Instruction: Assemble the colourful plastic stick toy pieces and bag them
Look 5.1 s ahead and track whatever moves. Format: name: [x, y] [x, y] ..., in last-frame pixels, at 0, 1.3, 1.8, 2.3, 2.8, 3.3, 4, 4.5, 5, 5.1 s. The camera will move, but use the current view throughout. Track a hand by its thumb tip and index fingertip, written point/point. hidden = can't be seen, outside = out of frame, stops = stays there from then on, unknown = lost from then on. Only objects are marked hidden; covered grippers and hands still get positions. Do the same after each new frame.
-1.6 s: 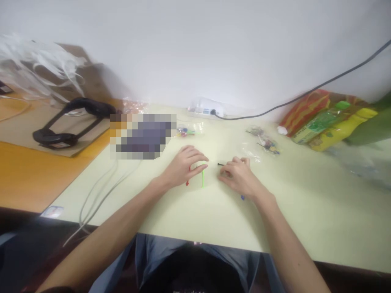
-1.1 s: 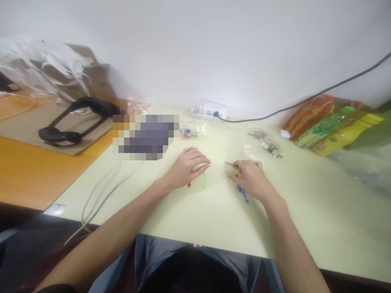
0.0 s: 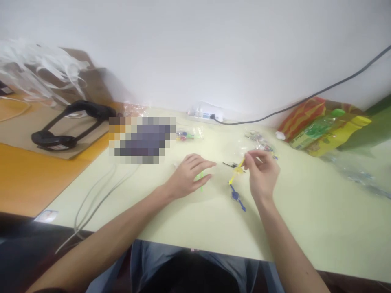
yellow plastic stick: [237, 171] [215, 171] [210, 183] [212, 170] [214, 171] [215, 175] [213, 184] stops
blue plastic stick: [238, 197] [238, 197] [238, 197] [238, 197] [238, 197] [238, 197] [238, 197] [234, 196] [222, 174] [217, 172]
yellow suction cup piece: [238, 170] [210, 171] [211, 174] [210, 170] [211, 170] [211, 172] [205, 177] stops
blue suction cup piece: [235, 195] [235, 195] [235, 195] [235, 195] [235, 195] [235, 195] [235, 195] [234, 201] [218, 174] [214, 171]
left hand: [210, 177]/[217, 167] [212, 176]/[211, 170] [212, 180]/[212, 173] [211, 174]/[211, 169] [212, 174]/[210, 169] [211, 175]/[214, 172] [205, 178]/[210, 177] [211, 177]/[217, 174] [217, 188]/[215, 178] [214, 180]/[212, 175]
right hand: [248, 155]/[248, 156] [215, 174]/[210, 171] [217, 172]/[214, 155] [209, 177]/[206, 178] [214, 174]/[215, 184] [221, 174]/[223, 183] [222, 178]/[228, 184] [228, 190]/[227, 195] [224, 177]/[221, 177] [220, 180]/[215, 179]

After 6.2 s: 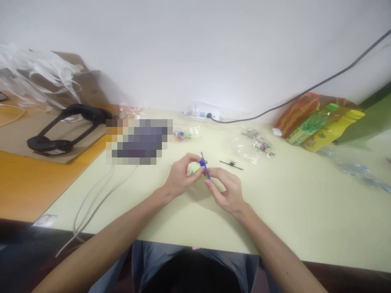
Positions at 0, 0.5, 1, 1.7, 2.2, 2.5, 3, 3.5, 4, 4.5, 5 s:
blue plastic stick: [205, 166] [205, 161] [208, 164] [209, 164] [216, 169] [214, 176] [216, 181] stops
black plastic stick: [231, 165] [231, 165] [231, 165] [231, 165] [231, 165] [231, 165] [231, 164] [229, 160] [210, 168] [210, 165] [206, 163]
blue suction cup piece: [202, 163] [204, 165] [206, 168] [208, 169] [206, 169] [211, 175] [208, 176] stops
black suction cup piece: [232, 163] [232, 163] [232, 163] [232, 163] [232, 163] [232, 163] [229, 162] [226, 161] [209, 172] [209, 171] [206, 168]
left hand: [204, 169]/[202, 163] [205, 170]/[204, 163] [206, 173]/[206, 167] [209, 173]/[207, 168] [208, 172]/[210, 168] [212, 177]/[216, 174] [208, 179]/[213, 176] [213, 181]/[220, 166] [211, 178]/[213, 174] [207, 172]/[215, 164] [208, 171]/[207, 167]
right hand: [208, 181]/[205, 179] [209, 174]/[208, 179] [210, 174]/[212, 184] [210, 173]/[215, 184] [219, 177]/[222, 184] [217, 183]/[224, 192] [232, 164]/[231, 158] [228, 162]/[228, 156] [214, 169]/[218, 170] [208, 180]/[210, 184] [212, 174]/[212, 179]

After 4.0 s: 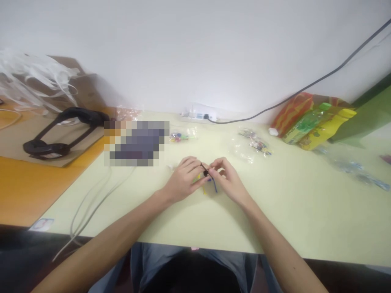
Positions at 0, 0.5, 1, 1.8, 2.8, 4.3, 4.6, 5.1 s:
black plastic stick: [206, 168] [206, 165] [202, 164] [205, 167] [230, 171] [219, 179] stops
white plastic stick: hidden hidden hidden hidden [175, 175] [175, 175] [174, 176] [190, 162]
black suction cup piece: [205, 173] [205, 171] [203, 169] [204, 169] [223, 175] [220, 175] [220, 175] hidden
white suction cup piece: hidden hidden hidden hidden [172, 165] hidden [167, 160] [164, 147]
left hand: [208, 178]/[210, 174] [204, 173]/[211, 165] [204, 172]/[204, 168] [206, 171]/[202, 170] [224, 184]/[224, 180] [172, 166]/[172, 165] [171, 158]/[170, 158] [167, 149]/[163, 144]
right hand: [210, 170]/[215, 170] [204, 180]/[206, 185] [209, 174]/[209, 179] [211, 172]/[213, 181] [231, 180]/[235, 187] [173, 172]/[175, 170] [177, 171]/[175, 174] [190, 153]/[188, 156]

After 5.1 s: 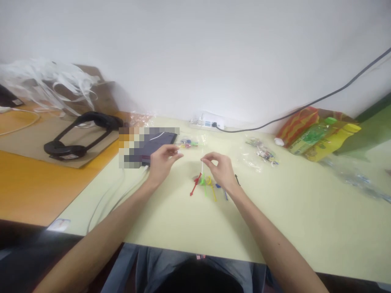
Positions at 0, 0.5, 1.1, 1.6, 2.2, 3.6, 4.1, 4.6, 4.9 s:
white plastic stick: [202, 168] [217, 162] [210, 171] [211, 170] [213, 170] [212, 175] [211, 177] [196, 171] [189, 177]
white suction cup piece: [180, 152] [203, 162] [210, 168] [210, 168] [211, 170] [210, 172] [211, 175] [195, 164] [192, 170]
left hand: [182, 154]/[178, 149] [204, 165]/[206, 160] [209, 172]/[209, 167] [210, 172]/[209, 166] [210, 174]/[210, 169] [210, 176]/[211, 172] [210, 178]/[211, 174] [194, 167]/[194, 163] [192, 174]/[193, 170]
right hand: [204, 159]/[202, 162] [218, 162]/[216, 158] [213, 169]/[213, 168] [213, 169]/[214, 171] [214, 171]/[214, 172] [212, 175]/[214, 174] [212, 179]/[216, 175] [209, 168]/[210, 172] [199, 181]/[198, 178]

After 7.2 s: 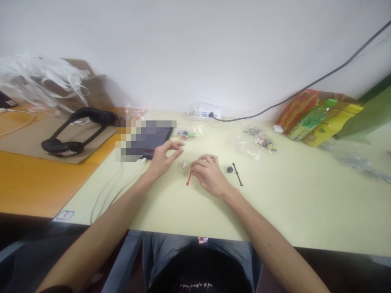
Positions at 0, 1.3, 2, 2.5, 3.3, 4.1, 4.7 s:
red plastic stick: [190, 177] [196, 162] [195, 164] [195, 166] [194, 166] [193, 170] [194, 173]
red suction cup piece: [182, 148] [190, 155] [193, 162] [193, 166] [193, 165] [195, 166] [196, 167]
left hand: [183, 151]/[181, 152] [192, 160]/[190, 153] [195, 168]/[195, 161] [194, 170]/[195, 166] [194, 170]/[195, 165] [195, 170]/[195, 165] [195, 173]/[197, 167]
right hand: [193, 171]/[191, 175] [201, 162]/[198, 164] [206, 166]/[194, 168] [204, 167]/[194, 171] [205, 165]/[194, 169] [205, 166]/[194, 169] [203, 166]/[197, 171]

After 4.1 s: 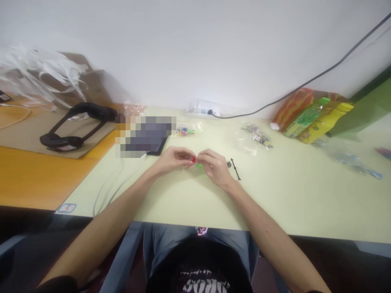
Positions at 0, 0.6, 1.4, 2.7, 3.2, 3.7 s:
green suction cup piece: [200, 166] [200, 166] [200, 166] [192, 154] stops
left hand: [194, 164]/[195, 159] [195, 166]/[196, 161] [189, 163]/[195, 159] [192, 157]/[192, 151] stops
right hand: [204, 160]/[194, 163] [202, 160]/[196, 165] [198, 168]/[196, 160] [206, 164]/[204, 166] [204, 166]/[201, 167] [201, 164]/[199, 167]

